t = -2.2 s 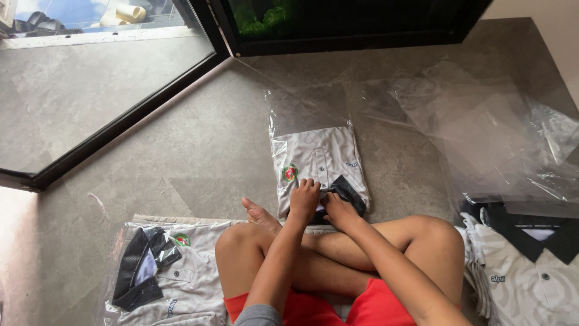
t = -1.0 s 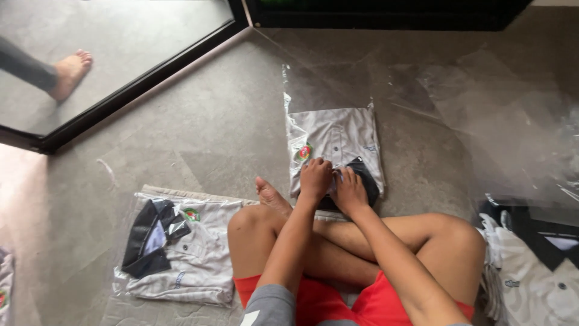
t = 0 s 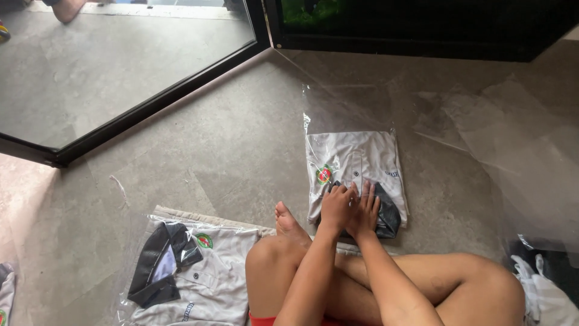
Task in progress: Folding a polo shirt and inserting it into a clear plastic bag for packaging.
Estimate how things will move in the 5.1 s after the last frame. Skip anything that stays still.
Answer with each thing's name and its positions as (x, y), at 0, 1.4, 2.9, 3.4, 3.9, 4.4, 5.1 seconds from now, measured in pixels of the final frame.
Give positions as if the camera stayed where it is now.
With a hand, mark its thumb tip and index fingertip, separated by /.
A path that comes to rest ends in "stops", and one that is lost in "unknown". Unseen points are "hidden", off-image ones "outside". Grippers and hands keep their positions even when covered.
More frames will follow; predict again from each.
folded white polo shirt with black collar: (356, 183) (354, 154) (367, 156) (365, 174) (369, 175) (363, 171) (376, 167)
clear plastic bag: (354, 158) (351, 136) (367, 138) (366, 156) (370, 159) (363, 156) (376, 151)
left hand: (355, 198)/(353, 199) (319, 181)/(312, 172) (321, 186)/(318, 184) (325, 201)/(319, 198) (331, 197)/(324, 197) (365, 235)/(373, 208) (371, 204)/(382, 192)
right hand: (345, 207)/(355, 182) (338, 171)/(353, 154) (414, 199)/(416, 195) (405, 205)/(408, 206) (393, 210)/(406, 210) (406, 207)/(401, 212) (408, 207)/(407, 208)

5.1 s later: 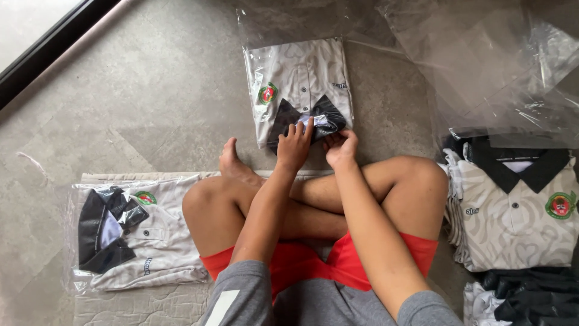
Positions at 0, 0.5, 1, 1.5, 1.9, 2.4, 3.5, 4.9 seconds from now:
folded white polo shirt with black collar: (301, 93) (301, 89) (304, 104) (296, 95) (290, 82) (290, 64) (262, 72) (272, 76)
clear plastic bag: (298, 77) (297, 73) (301, 89) (294, 84) (289, 81) (291, 76) (266, 84) (274, 88)
left hand: (304, 131)/(311, 117) (306, 131)/(310, 115) (327, 152)/(321, 128) (333, 141)/(327, 117) (335, 138)/(325, 111) (335, 132)/(325, 107) (250, 143)/(233, 139) (246, 150)/(247, 153)
right hand: (339, 127)/(339, 129) (326, 128)/(327, 122) (335, 118)/(333, 112) (362, 124)/(357, 117) (357, 137)/(349, 131) (330, 120)/(320, 114) (338, 107)/(346, 99) (338, 123)/(341, 119)

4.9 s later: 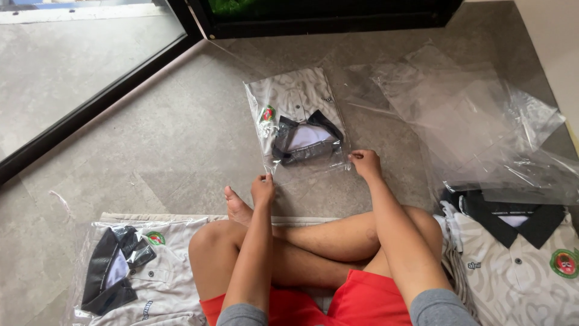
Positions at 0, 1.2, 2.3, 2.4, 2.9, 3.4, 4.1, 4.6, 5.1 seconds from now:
folded white polo shirt with black collar: (297, 116) (306, 132) (327, 136) (329, 135) (350, 123) (317, 146) (323, 132) (318, 131) (320, 125)
clear plastic bag: (298, 126) (306, 143) (326, 142) (328, 141) (349, 127) (317, 152) (324, 140) (318, 131) (320, 125)
left hand: (269, 176)/(269, 180) (294, 178)/(283, 178) (349, 151)/(342, 148) (348, 150)/(343, 149) (326, 129)/(325, 130) (285, 173)/(274, 180) (294, 168)/(275, 166) (285, 169)/(287, 161) (296, 165)/(292, 158)
right hand: (351, 158)/(354, 155) (343, 160)/(346, 162) (353, 161)/(346, 164) (362, 159)/(355, 162) (375, 144)/(369, 155) (353, 164)/(363, 163) (363, 168)/(374, 166) (370, 162)/(365, 155) (367, 154)/(367, 151)

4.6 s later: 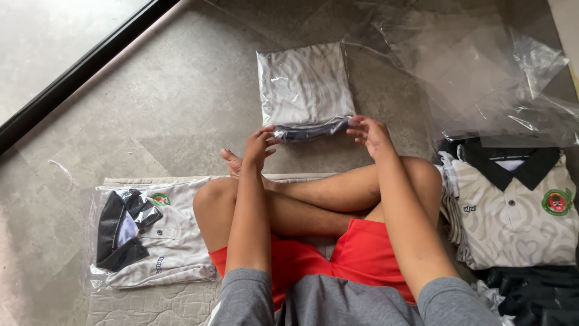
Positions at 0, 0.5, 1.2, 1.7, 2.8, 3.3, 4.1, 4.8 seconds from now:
left hand: (271, 136)/(273, 127) (283, 131)/(279, 123) (290, 125)/(276, 119) (291, 124)/(291, 123) (282, 125)/(286, 124) (272, 120)/(274, 118) (271, 126)/(274, 130) (272, 122)/(277, 125)
right hand: (361, 123)/(357, 116) (359, 114)/(359, 111) (362, 111)/(362, 108) (364, 113)/(364, 112) (366, 117)/(365, 116) (371, 116)/(368, 113) (366, 113)/(364, 114) (345, 133)/(348, 130)

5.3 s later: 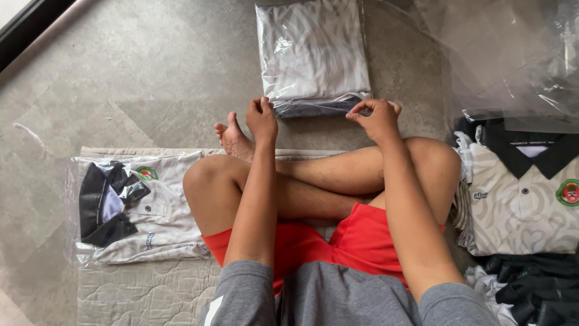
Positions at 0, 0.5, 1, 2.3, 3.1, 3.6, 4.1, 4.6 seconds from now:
right hand: (349, 118)/(354, 116) (372, 90)/(374, 93) (355, 112)/(355, 109) (344, 129)/(343, 129) (347, 134)/(352, 132) (354, 125)/(350, 123) (360, 112)/(354, 110) (362, 112)/(358, 114)

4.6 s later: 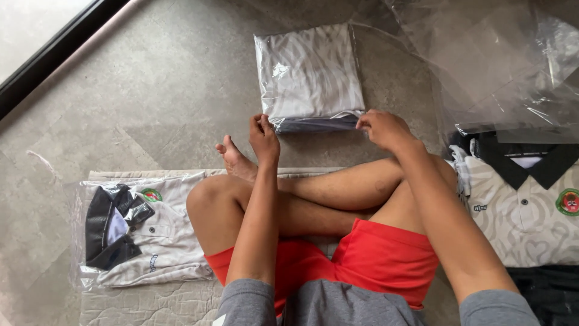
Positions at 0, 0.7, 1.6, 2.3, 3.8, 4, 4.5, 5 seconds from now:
left hand: (261, 117)/(266, 118) (259, 116)/(264, 118) (254, 115)/(260, 116) (249, 117)/(255, 117) (264, 123)/(265, 126) stops
right hand: (364, 129)/(360, 130) (364, 131)/(361, 130) (367, 137)/(366, 137) (363, 122)/(366, 121) (367, 119)/(366, 121) (369, 115)/(368, 118) (368, 118)/(368, 120) (366, 121)/(367, 119)

